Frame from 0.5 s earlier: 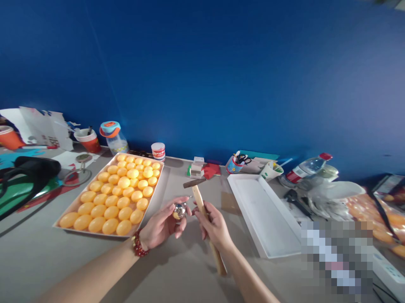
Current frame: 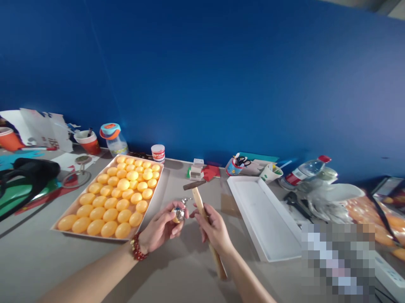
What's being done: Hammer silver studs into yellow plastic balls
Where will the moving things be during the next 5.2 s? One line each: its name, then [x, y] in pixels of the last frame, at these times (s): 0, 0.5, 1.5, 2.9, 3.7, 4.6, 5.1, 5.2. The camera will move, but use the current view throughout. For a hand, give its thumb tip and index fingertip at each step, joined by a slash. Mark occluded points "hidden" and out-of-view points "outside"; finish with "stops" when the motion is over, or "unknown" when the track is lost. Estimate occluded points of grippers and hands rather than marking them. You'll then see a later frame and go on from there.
wooden-handled hammer: [206, 223] [205, 223] [199, 217] [220, 218] stops
yellow ball with silver studs: [178, 215] [180, 218] [173, 204] [176, 216] [178, 213] [180, 209] [183, 215] [183, 216]
left hand: [177, 211]/[182, 209] [178, 215]/[186, 212] [169, 200]/[176, 195] [184, 223]/[185, 213] [177, 211]/[183, 207] [180, 210]/[183, 201] [185, 218]/[187, 209] [186, 220]/[186, 209]
right hand: [197, 213]/[194, 206] [197, 213]/[194, 206] [194, 223]/[192, 221] [193, 202]/[190, 199] [190, 198]/[187, 195] [192, 215]/[192, 217] [190, 222]/[188, 222] [189, 223]/[188, 223]

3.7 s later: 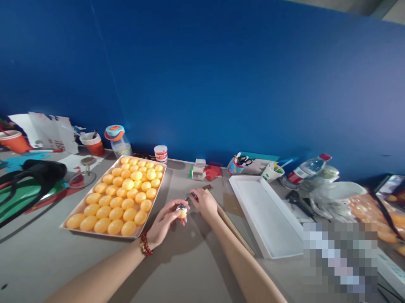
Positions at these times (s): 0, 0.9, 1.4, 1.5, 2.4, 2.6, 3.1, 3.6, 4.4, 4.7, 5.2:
left hand: [181, 209]/[186, 205] [183, 208]/[186, 199] [188, 215]/[190, 207] [190, 218]/[189, 207] [188, 216]/[189, 210] [188, 217]/[191, 209] [189, 219]/[193, 208] stops
right hand: [193, 197]/[190, 195] [196, 212]/[196, 215] [193, 219]/[192, 219] [193, 220]/[191, 220] [194, 221]/[188, 219] [194, 221]/[189, 219] [193, 220]/[193, 223] stops

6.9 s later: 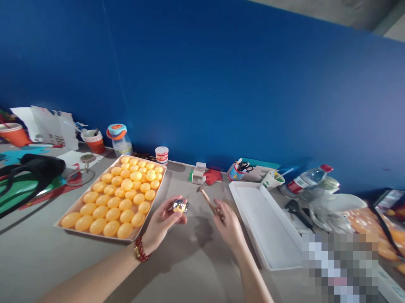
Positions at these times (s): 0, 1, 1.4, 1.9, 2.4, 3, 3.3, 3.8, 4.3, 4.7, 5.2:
wooden-handled hammer: [216, 212] [209, 222] [222, 217] [225, 223] stops
yellow ball with silver studs: [179, 208] [176, 205] [175, 206] [174, 207] [179, 211] [182, 213] stops
left hand: [181, 212]/[182, 198] [178, 207]/[178, 195] [176, 205]/[178, 199] [175, 205]/[177, 198] [179, 212]/[183, 203] [179, 213]/[185, 205] [183, 217]/[185, 206] stops
right hand: [217, 215]/[213, 201] [201, 223]/[195, 218] [215, 213]/[213, 206] [204, 214]/[199, 211] [187, 219]/[184, 222] [195, 214]/[197, 215] [195, 216]/[193, 217] [192, 218]/[193, 220] stops

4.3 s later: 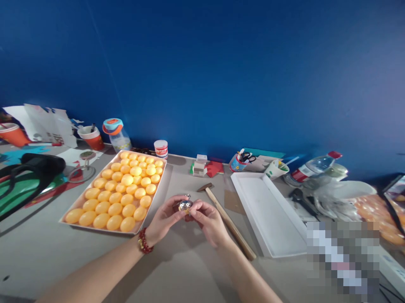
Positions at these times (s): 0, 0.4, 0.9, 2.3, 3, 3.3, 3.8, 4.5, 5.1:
wooden-handled hammer: [225, 216] [225, 216] [225, 216] [225, 216] [218, 199] [210, 211] [202, 215] [209, 212] [204, 214]
yellow ball with silver studs: [185, 208] [185, 208] [183, 208] [185, 207] [177, 203] [178, 200] [175, 198] stops
left hand: [184, 211]/[187, 200] [185, 211]/[187, 200] [185, 211]/[187, 199] [185, 213]/[188, 199] [180, 205]/[181, 198] [180, 203]/[179, 191] [177, 200]/[177, 190] [177, 203]/[178, 190] [175, 199]/[177, 190]
right hand: [193, 210]/[193, 213] [192, 210]/[193, 212] [192, 210]/[192, 212] [203, 201]/[203, 209] [217, 199]/[212, 193] [207, 212]/[201, 205] [202, 217]/[193, 210] [205, 210]/[200, 206] [199, 214]/[195, 209]

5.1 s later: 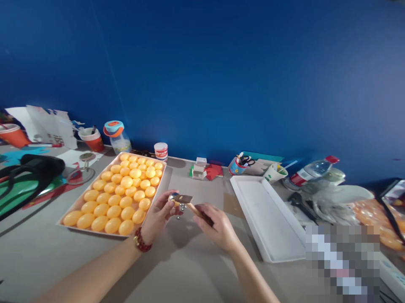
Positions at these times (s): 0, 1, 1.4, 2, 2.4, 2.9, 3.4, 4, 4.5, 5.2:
wooden-handled hammer: [204, 216] [207, 217] [207, 220] [206, 226] [205, 227] [204, 227] [206, 211] [193, 212] [197, 209] [208, 228]
yellow ball with silver studs: [175, 200] [182, 206] [184, 211] [185, 214] [186, 217] [185, 213] [171, 200] [170, 210] [176, 210] [183, 213]
left hand: [174, 201]/[176, 192] [179, 208]/[185, 200] [183, 217]/[187, 201] [187, 223]/[187, 199] [189, 224]/[190, 210] [187, 223]/[188, 210] [174, 203]/[174, 191] [165, 209]/[175, 203] [176, 216]/[178, 204] [183, 213]/[187, 207]
right hand: [198, 217]/[194, 212] [197, 212]/[198, 211] [197, 212]/[196, 211] [191, 217]/[194, 210] [188, 219]/[193, 211] [190, 216]/[191, 210] [201, 210]/[202, 206] [187, 211]/[184, 203] [192, 209]/[191, 205] [196, 206]/[200, 206]

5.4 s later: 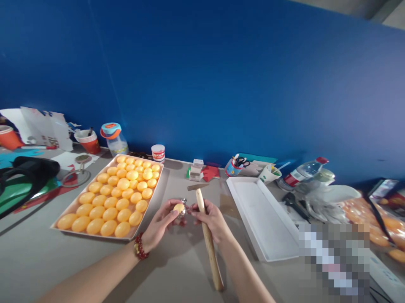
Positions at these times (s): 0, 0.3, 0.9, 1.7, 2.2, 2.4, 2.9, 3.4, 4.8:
wooden-handled hammer: [206, 229] [205, 227] [203, 230] [201, 231] [200, 231] [200, 231] [200, 232] [199, 233] [205, 218]
right hand: [191, 212]/[194, 207] [191, 211]/[193, 208] [190, 212]/[191, 215] [187, 212]/[189, 214] [187, 212]/[189, 215] [186, 212]/[189, 215] [186, 211]/[189, 214] [185, 213]/[188, 216] [199, 216]/[197, 212]

